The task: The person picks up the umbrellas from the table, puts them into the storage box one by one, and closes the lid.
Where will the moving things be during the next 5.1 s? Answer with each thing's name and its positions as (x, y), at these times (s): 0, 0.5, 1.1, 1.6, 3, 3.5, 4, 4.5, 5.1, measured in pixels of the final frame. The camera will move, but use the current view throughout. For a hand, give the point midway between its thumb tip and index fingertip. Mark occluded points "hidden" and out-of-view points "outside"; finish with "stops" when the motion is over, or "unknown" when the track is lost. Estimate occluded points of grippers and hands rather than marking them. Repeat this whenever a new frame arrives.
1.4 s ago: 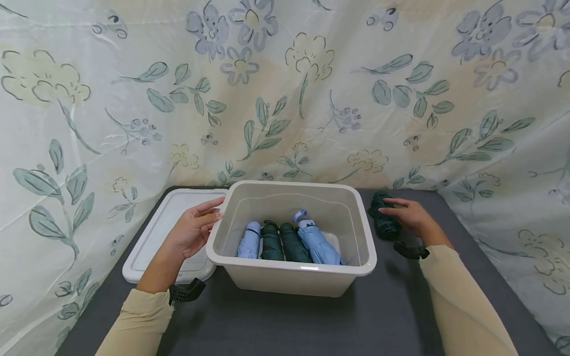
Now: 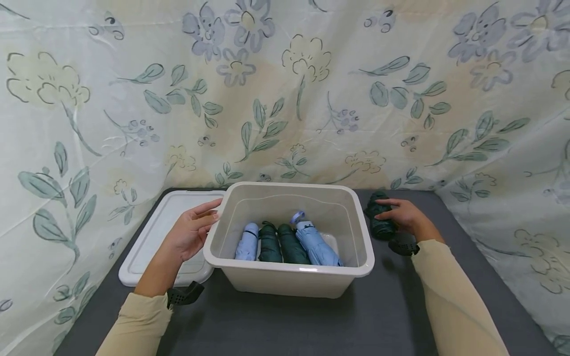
right hand: (379, 210) (380, 210) (379, 210) (379, 210) (378, 219) (381, 208) (378, 206) (381, 200) (383, 195)

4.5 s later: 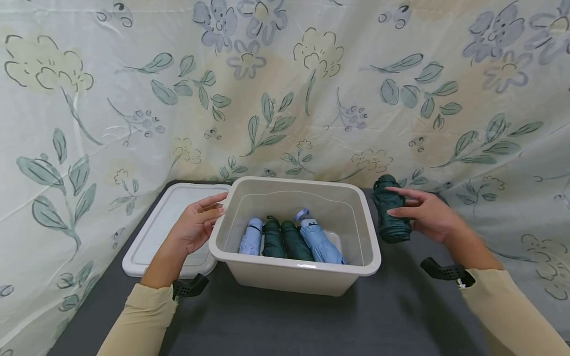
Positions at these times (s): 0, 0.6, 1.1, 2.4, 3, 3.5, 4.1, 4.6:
dark green folded umbrella: (391, 210) (393, 205) (383, 201) (334, 226) (330, 232) (328, 235) (330, 237) (329, 241)
right hand: (389, 199) (392, 193) (382, 187) (325, 213) (320, 219) (318, 223) (320, 225) (331, 227)

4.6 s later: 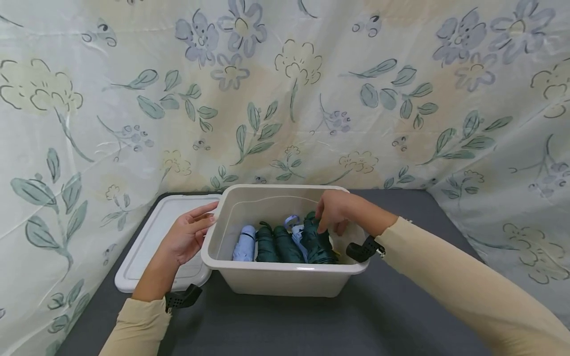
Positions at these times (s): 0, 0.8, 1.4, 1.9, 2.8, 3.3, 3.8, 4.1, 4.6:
left hand: (219, 210) (218, 209) (200, 219) (189, 224) (181, 231) stops
right hand: (319, 226) (321, 211) (330, 209) (336, 223) (338, 265) (344, 276) (347, 276) stops

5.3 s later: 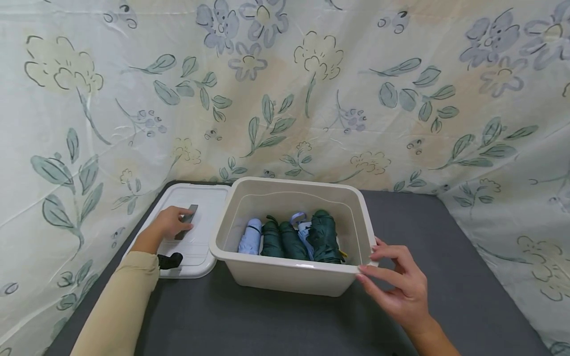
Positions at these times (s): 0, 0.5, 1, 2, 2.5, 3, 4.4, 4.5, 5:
white box lid with gray handle: (185, 222) (186, 222) (185, 221) (180, 215) (180, 207) (183, 195) (218, 168) (221, 168) (237, 169)
left hand: (193, 220) (193, 220) (192, 219) (187, 210) (186, 202) (188, 191) (223, 164) (225, 165) (241, 167)

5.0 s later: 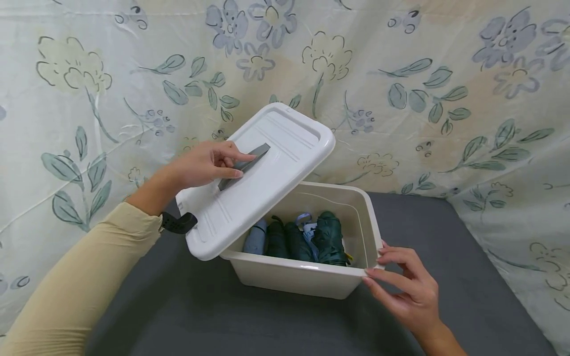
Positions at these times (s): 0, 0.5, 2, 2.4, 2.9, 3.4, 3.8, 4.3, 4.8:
white box lid with gray handle: (246, 169) (265, 174) (296, 207) (299, 208) (302, 210) stops
left hand: (249, 167) (268, 174) (301, 212) (305, 213) (308, 216) stops
right hand: (371, 279) (371, 280) (382, 286) (396, 277) (390, 269) (381, 275) stops

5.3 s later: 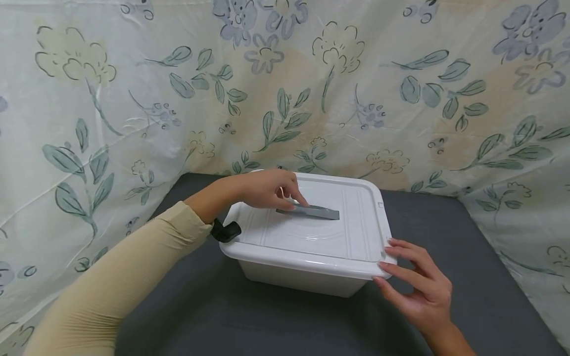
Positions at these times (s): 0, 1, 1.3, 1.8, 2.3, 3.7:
left hand: (301, 209) (256, 193) (258, 190) stops

